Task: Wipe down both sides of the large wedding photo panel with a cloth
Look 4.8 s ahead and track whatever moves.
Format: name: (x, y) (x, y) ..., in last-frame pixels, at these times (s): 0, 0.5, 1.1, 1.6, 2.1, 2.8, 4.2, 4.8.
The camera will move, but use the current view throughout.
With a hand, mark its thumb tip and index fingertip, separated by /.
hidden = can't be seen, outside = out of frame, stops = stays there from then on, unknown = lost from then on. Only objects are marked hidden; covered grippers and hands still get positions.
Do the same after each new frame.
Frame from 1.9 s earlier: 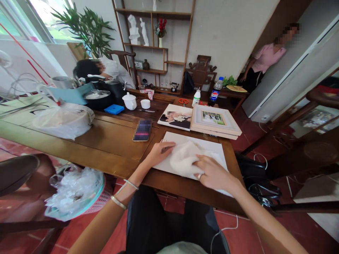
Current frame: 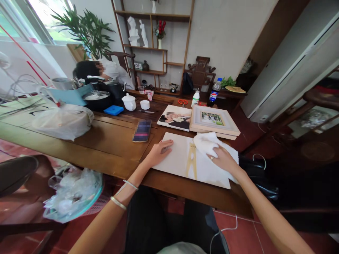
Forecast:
white cloth: (215, 152) (216, 173) (217, 153) (233, 166) (211, 159) (214, 152) (198, 165) (187, 169)
right hand: (209, 155)/(209, 155) (221, 193)/(207, 187) (214, 163)/(206, 160) (236, 166)/(235, 170) (205, 174)/(200, 172) (200, 154)/(202, 152) (196, 181)/(188, 177) (182, 191)/(175, 185)

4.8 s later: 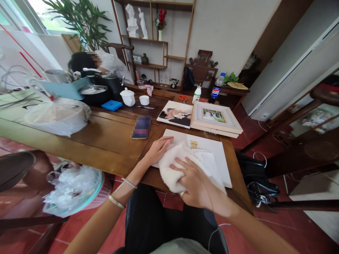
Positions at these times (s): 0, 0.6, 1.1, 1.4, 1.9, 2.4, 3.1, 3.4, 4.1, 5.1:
white cloth: (188, 168) (183, 135) (215, 151) (218, 174) (218, 151) (243, 148) (224, 178) (219, 154) (221, 158) (210, 148)
right hand: (183, 190)/(176, 184) (175, 139)/(171, 135) (210, 158)/(206, 157) (227, 195)/(209, 185) (209, 158)/(206, 157) (247, 163)/(237, 146) (213, 195)/(209, 195) (207, 160)/(206, 160) (209, 164)/(209, 166) (193, 149)/(191, 146)

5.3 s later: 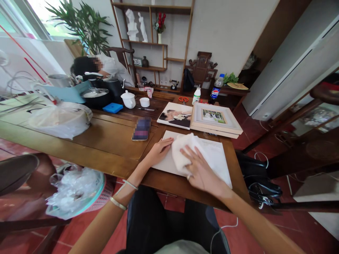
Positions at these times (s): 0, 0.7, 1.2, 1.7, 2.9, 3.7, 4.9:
white cloth: (197, 157) (191, 163) (199, 149) (196, 145) (219, 163) (219, 164) (212, 152)
right hand: (190, 175)/(184, 172) (178, 181)/(174, 176) (184, 146)/(185, 145) (183, 143)/(183, 142) (215, 178)/(205, 174) (220, 182)/(207, 176) (208, 160)/(201, 158)

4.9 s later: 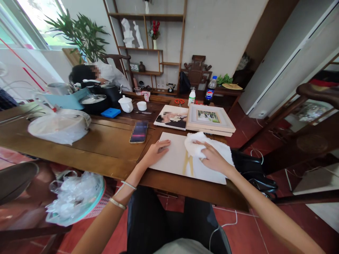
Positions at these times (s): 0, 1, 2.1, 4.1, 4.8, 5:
white cloth: (207, 151) (193, 152) (189, 155) (249, 167) (228, 166) (233, 147)
large wedding photo panel with white back: (188, 157) (187, 157) (187, 157) (221, 126) (175, 161) (166, 164)
left hand: (169, 149)/(172, 144) (168, 148)/(172, 144) (162, 146)/(167, 142) (163, 166)/(160, 156) (156, 185)/(149, 173) (150, 187)/(142, 176)
right hand: (202, 158)/(196, 157) (182, 168)/(178, 162) (189, 168)/(182, 165) (220, 160)/(232, 148) (225, 166)/(229, 155) (229, 165)/(233, 159)

